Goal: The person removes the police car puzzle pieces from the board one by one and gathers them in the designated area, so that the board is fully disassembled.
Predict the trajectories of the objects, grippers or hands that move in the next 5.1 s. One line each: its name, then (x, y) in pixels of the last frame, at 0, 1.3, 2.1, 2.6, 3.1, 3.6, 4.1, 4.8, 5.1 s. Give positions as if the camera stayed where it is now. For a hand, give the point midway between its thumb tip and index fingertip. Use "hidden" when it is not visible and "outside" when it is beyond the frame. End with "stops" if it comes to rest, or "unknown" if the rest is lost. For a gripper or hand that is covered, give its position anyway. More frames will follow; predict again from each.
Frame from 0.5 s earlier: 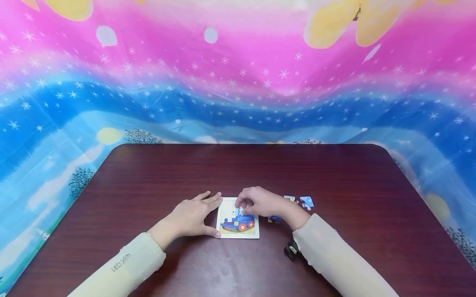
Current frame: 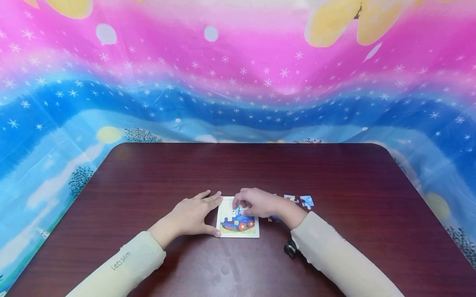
blue puzzle piece with yellow badge: (238, 217) (238, 216) (238, 216) (244, 213) (257, 211) (272, 210) (283, 209) (291, 213) (293, 214)
right hand: (241, 213) (236, 212) (236, 212) (243, 209) (258, 205) (271, 204) (285, 204) (293, 209) (294, 207)

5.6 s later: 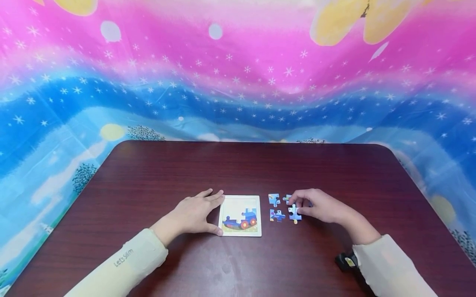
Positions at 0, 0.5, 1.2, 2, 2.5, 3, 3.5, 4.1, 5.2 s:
blue puzzle piece with car rear window: (251, 214) (251, 214) (251, 214) (250, 214) (250, 214) (250, 214) (249, 213) (251, 211) (270, 205)
right hand: (296, 208) (293, 206) (258, 210) (247, 220) (247, 220) (248, 220) (250, 215) (251, 210) (270, 202)

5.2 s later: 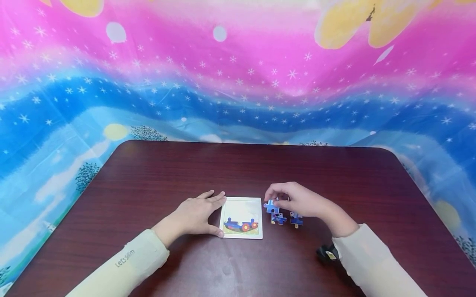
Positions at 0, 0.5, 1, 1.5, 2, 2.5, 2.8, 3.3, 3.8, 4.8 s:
blue puzzle piece with car rear window: (272, 207) (286, 206) (301, 210) (313, 215) (319, 222) stops
right hand: (272, 204) (285, 204) (301, 207) (314, 212) (317, 218) (320, 214) (314, 210) (277, 203) (246, 210) (235, 223)

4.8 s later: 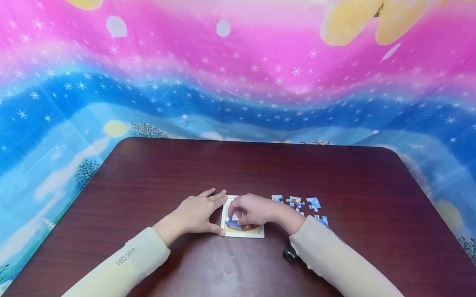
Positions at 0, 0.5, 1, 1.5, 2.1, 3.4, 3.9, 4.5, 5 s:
corner puzzle piece with car front: (231, 225) (231, 225) (231, 225) (232, 225) (233, 224) (255, 226) (266, 227) (277, 230) (281, 236)
right hand: (237, 222) (237, 222) (237, 221) (237, 220) (237, 219) (260, 221) (271, 221) (280, 225) (283, 230)

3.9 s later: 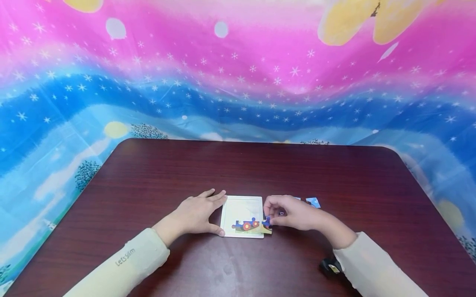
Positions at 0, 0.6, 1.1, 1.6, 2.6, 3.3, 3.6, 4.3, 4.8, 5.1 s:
corner puzzle piece with car front: (266, 227) (276, 231) (280, 236) stops
right hand: (270, 222) (280, 225) (283, 231) (284, 228) (257, 220) (244, 225) stops

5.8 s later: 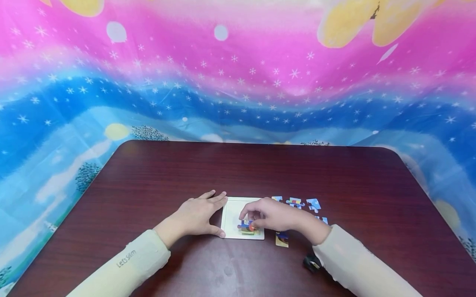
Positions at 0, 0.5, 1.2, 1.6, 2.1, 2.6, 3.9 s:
edge puzzle piece with red wheel: (248, 228) (258, 228) (281, 228) (295, 227) (306, 232) (307, 239) (305, 240)
right hand: (248, 225) (259, 227) (282, 226) (297, 224) (307, 229) (308, 235) (308, 228)

